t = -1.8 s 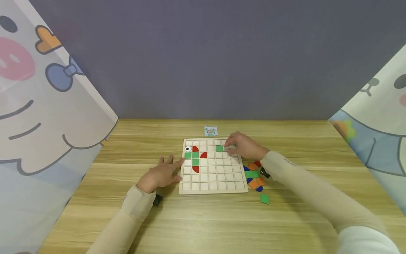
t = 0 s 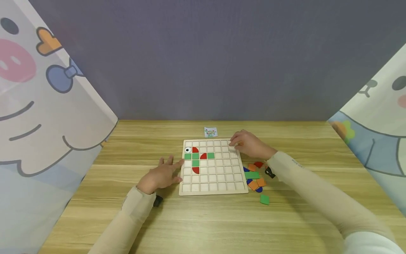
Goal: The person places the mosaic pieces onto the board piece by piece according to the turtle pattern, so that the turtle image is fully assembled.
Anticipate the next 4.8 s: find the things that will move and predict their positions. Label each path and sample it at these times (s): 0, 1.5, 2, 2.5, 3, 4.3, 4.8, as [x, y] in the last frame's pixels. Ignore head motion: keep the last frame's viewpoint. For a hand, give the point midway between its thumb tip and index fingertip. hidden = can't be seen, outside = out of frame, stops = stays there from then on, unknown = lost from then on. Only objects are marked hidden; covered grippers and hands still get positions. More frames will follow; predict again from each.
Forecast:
orange square tile: hidden [245, 149] [213, 162] [204, 162] stops
orange square tile: [245, 141] [245, 141] [245, 141] [245, 141] [245, 141] [235, 145] [207, 170]
right hand: [233, 149] [245, 153] [213, 166] [203, 168] [211, 164] [237, 150] [208, 177]

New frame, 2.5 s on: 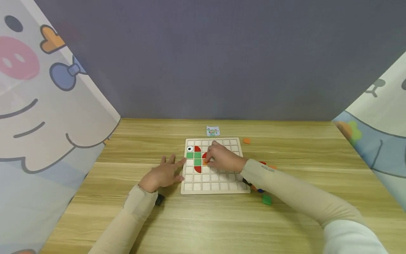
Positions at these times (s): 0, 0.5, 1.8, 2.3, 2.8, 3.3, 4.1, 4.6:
orange square tile: [247, 140] [247, 140] [238, 145] [209, 170] [204, 170] stops
orange square tile: [255, 167] [255, 167] [255, 167] hidden hidden hidden [252, 166] [248, 162]
right hand: [206, 167] [213, 163] [239, 149] [210, 176] [207, 177] [246, 168] [257, 172] [251, 169]

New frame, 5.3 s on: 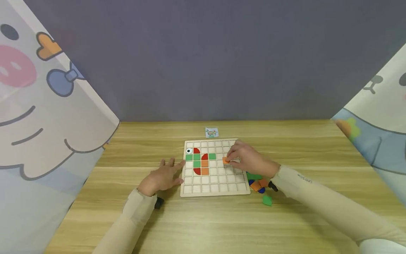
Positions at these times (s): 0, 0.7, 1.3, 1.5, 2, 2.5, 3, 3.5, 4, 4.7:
orange square tile: [226, 161] [212, 163] stops
green square tile: [258, 176] hidden hidden hidden [256, 174] [255, 167] [224, 170] [212, 170] stops
right hand: [228, 166] [214, 169] [214, 169] [215, 168] [257, 181] [258, 174] [227, 176] [213, 175] [214, 176] [260, 162]

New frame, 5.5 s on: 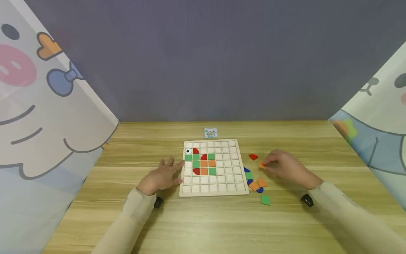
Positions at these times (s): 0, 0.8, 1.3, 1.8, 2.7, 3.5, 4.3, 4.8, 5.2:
orange square tile: [263, 166] [219, 156] stops
green square tile: [249, 176] [249, 176] [249, 176] [245, 172] [238, 165] [218, 162] stops
right hand: [266, 171] [220, 160] [224, 156] [252, 176] [240, 170] [220, 168] [251, 175] [268, 194] [265, 188]

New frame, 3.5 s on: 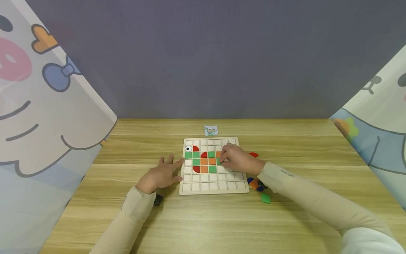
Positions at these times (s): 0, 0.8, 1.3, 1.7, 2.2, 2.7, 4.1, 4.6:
orange square tile: [263, 181] [263, 181] [263, 181] [262, 179] [226, 170] [220, 169] stops
red quarter-circle tile: [254, 155] [254, 155] [254, 155] [254, 155] [254, 155] [254, 155] [230, 152] [227, 155]
right hand: [221, 167] [252, 174] [269, 193] [266, 187] [229, 176] [223, 176] [229, 159] [226, 158]

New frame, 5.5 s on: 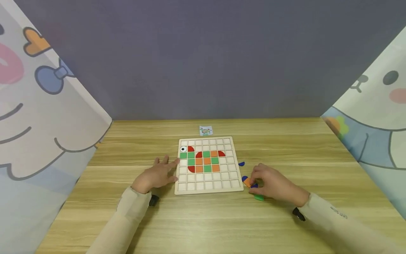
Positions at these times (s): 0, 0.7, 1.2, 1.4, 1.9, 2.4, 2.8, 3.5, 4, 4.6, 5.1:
orange square tile: [249, 182] [248, 174] [224, 162] stops
green square tile: [259, 198] [259, 198] [259, 198] [259, 198] [259, 198] [259, 195] [259, 197] [229, 172] [222, 168] stops
blue semicircle tile: [244, 179] [244, 179] [244, 179] [244, 179] [244, 179] [244, 179] [244, 179] hidden hidden [242, 175] [239, 163]
right hand: [252, 193] [249, 179] [226, 168] [224, 166] [235, 171] [259, 199] [262, 206] [232, 179] [224, 174] [246, 182] [241, 167]

